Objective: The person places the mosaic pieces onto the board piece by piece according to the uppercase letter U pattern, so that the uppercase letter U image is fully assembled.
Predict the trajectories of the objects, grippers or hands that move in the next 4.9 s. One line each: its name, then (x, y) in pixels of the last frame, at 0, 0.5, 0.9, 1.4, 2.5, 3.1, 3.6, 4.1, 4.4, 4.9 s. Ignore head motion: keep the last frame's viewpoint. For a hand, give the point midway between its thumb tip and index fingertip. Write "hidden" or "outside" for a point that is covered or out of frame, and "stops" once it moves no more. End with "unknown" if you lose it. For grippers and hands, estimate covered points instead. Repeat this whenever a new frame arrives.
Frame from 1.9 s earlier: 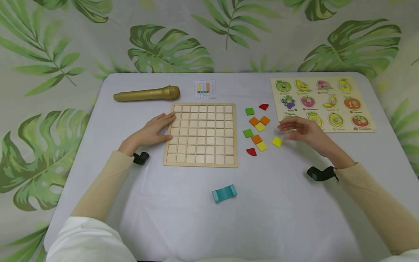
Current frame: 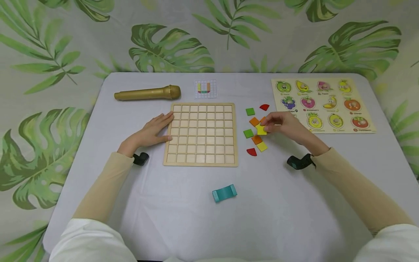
yellow square tile: (261, 130) (223, 116) (200, 113) (186, 114) stops
right hand: (264, 127) (226, 113) (202, 110) (189, 112) (219, 104) (267, 109) (264, 122) (263, 128) stops

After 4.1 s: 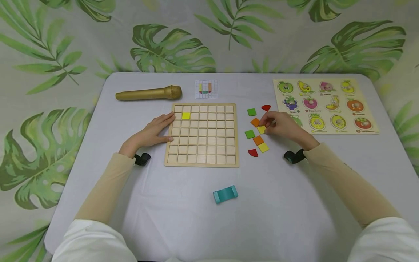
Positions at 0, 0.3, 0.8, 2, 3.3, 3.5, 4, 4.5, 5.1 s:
yellow square tile: (262, 130) (263, 130) (262, 130) (207, 114) (195, 116) stops
right hand: (265, 128) (265, 130) (264, 127) (210, 112) (208, 110) (222, 109) (255, 115) (266, 132) (266, 147)

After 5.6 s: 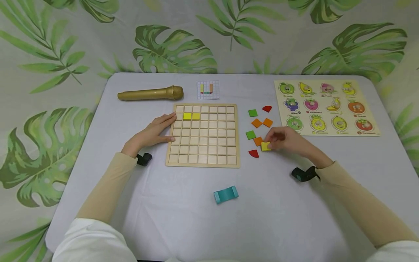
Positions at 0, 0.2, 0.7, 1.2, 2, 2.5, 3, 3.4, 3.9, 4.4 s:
yellow square tile: (196, 116) (196, 116) (196, 116) (196, 116) (196, 116) (196, 116) (196, 116) (196, 115) (195, 115) (187, 129)
yellow square tile: (266, 146) (263, 142) (244, 134) (209, 126) (187, 124) stops
right hand: (268, 144) (266, 140) (247, 131) (213, 123) (191, 121) (193, 117) (199, 115) (200, 115) (200, 112) (191, 125)

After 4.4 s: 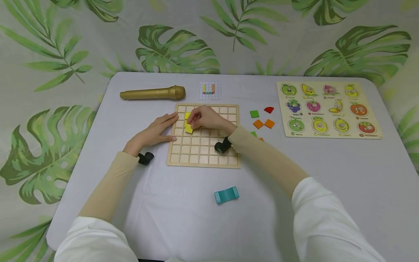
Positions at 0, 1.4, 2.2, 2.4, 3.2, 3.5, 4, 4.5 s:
red quarter-circle tile: (256, 155) (256, 155) (256, 155) (256, 155) (256, 153) (249, 147) (227, 143) (198, 140)
right hand: (193, 125) (229, 122) (262, 137) (259, 145) (258, 152) (251, 146) (230, 140) (203, 137)

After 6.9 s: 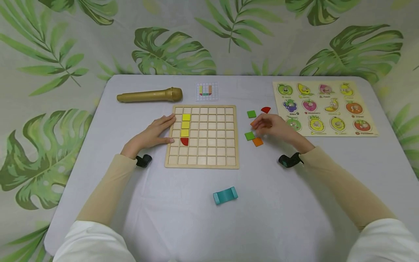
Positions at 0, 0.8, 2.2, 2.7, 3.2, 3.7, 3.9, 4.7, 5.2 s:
green square tile: (249, 136) (249, 135) (193, 142) stops
green square tile: (251, 114) (251, 114) (251, 114) (251, 114) (251, 114) (251, 114) (251, 114) (247, 114) (218, 131)
right hand: (255, 129) (252, 133) (196, 139) (204, 132) (243, 115) (254, 112) (253, 113) (249, 112) (219, 128)

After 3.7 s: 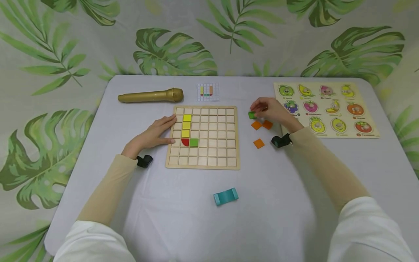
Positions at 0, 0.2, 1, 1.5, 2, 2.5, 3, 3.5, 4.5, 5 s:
green square tile: (252, 115) (252, 115) (248, 115) (218, 132) (203, 142) stops
red quarter-circle tile: (267, 111) (267, 111) (267, 111) (267, 111) (267, 111) (267, 111) (267, 111) (266, 111) (266, 110) (243, 120)
right hand: (255, 112) (254, 114) (250, 113) (220, 129) (206, 140) (213, 134) (254, 112) (269, 107) (267, 110) (246, 118)

